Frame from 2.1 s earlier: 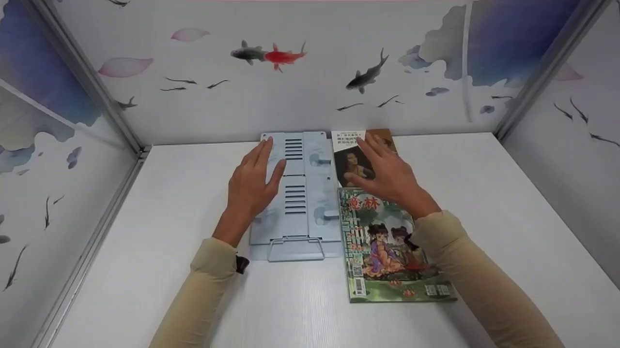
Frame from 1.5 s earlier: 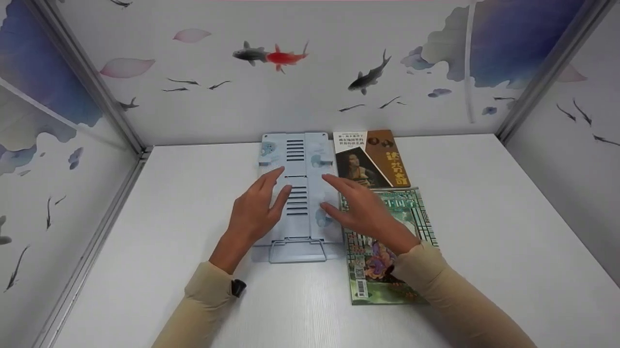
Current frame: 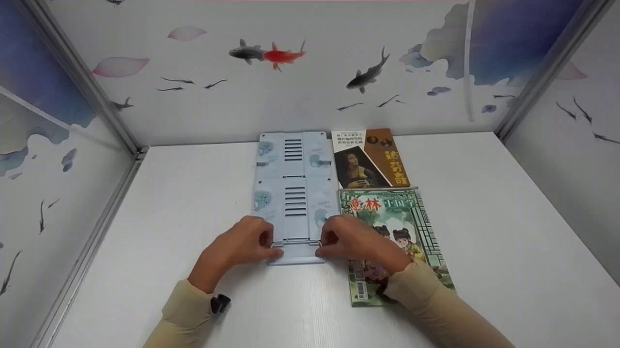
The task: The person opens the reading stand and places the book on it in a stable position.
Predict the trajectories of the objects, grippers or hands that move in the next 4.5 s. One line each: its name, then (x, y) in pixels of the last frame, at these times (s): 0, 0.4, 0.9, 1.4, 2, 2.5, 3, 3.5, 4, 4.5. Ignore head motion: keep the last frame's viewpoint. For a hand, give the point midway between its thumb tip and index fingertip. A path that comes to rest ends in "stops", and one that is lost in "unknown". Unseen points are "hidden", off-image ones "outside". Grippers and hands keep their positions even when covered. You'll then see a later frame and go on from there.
left hand: (283, 250) (280, 247) (280, 241) (280, 243) (280, 244) (280, 244) (279, 244) (280, 245) (284, 228) (267, 203)
right hand: (325, 252) (325, 243) (326, 240) (327, 240) (327, 240) (326, 240) (326, 243) (326, 243) (322, 239) (335, 208)

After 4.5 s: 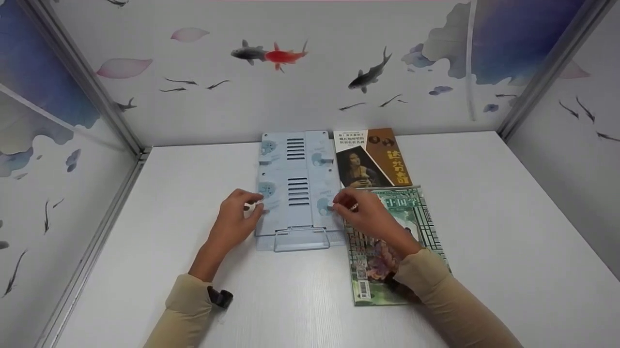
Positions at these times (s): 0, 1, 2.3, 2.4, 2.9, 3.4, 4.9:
left hand: (269, 203) (268, 194) (265, 188) (264, 188) (262, 187) (261, 186) (258, 195)
right hand: (337, 207) (341, 196) (343, 190) (342, 190) (344, 187) (345, 188) (350, 200)

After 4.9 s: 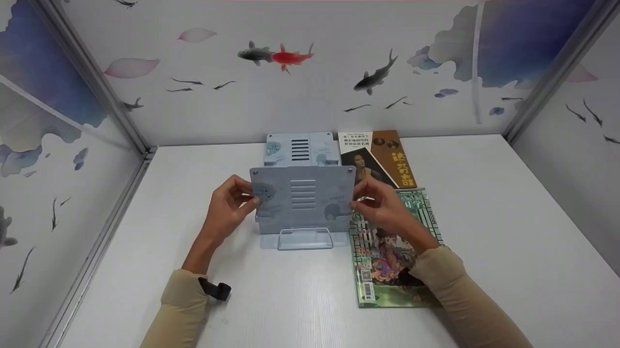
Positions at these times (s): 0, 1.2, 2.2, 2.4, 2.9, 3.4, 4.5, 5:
left hand: (263, 195) (266, 182) (268, 172) (270, 171) (284, 163) (291, 159) (303, 155) (310, 162)
right hand: (355, 201) (351, 223) (336, 240) (333, 241) (323, 245) (311, 249) stops

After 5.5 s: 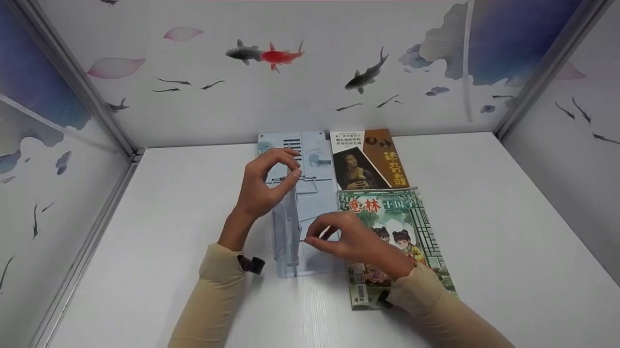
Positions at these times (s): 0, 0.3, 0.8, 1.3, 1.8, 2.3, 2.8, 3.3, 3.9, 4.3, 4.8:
light blue folding reading stand: (292, 214) (293, 214) (292, 214) (294, 215) (296, 217) (308, 217) (316, 218) (315, 218) stops
left hand: (302, 172) (305, 175) (305, 181) (308, 182) (312, 182) (327, 186) (341, 189) (337, 186) (330, 181) (319, 181) (307, 180)
right hand: (312, 241) (323, 235) (325, 241) (326, 239) (328, 238) (331, 237) (327, 234) (329, 235) (328, 229) (320, 237) (313, 259)

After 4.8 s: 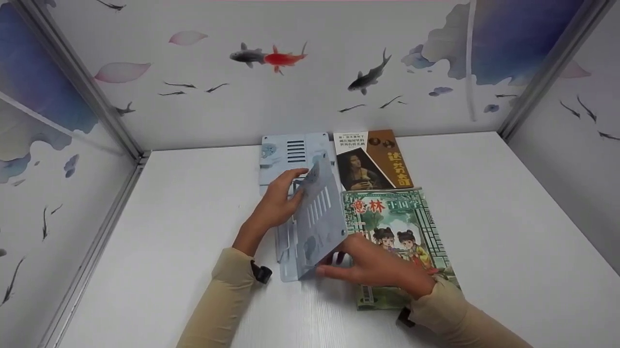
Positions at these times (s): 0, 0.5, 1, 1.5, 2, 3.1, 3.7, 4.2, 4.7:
light blue folding reading stand: (317, 216) (317, 215) (313, 216) (309, 218) (309, 216) (302, 209) (305, 201) (301, 199) (300, 198)
left hand: (311, 182) (309, 184) (301, 187) (293, 189) (292, 191) (270, 191) (265, 198) (262, 203) (263, 203)
right hand: (318, 259) (318, 252) (320, 248) (323, 249) (327, 247) (344, 237) (352, 217) (349, 209) (350, 202)

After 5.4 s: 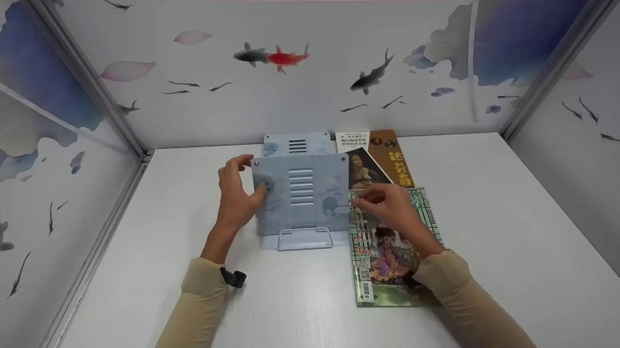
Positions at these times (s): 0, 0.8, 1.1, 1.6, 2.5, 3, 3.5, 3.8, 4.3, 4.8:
green illustrated magazine: (398, 245) (398, 245) (398, 245) (398, 245) (399, 244) (402, 244) (402, 240) (405, 232) (398, 207) (383, 179)
left hand: (264, 172) (339, 207) (359, 223) (361, 242) (362, 234) (367, 238) (366, 236) (368, 230) (362, 211) (341, 188)
right hand: (359, 202) (407, 211) (420, 217) (428, 227) (429, 228) (429, 229) (433, 227) (437, 216) (442, 194) (432, 173)

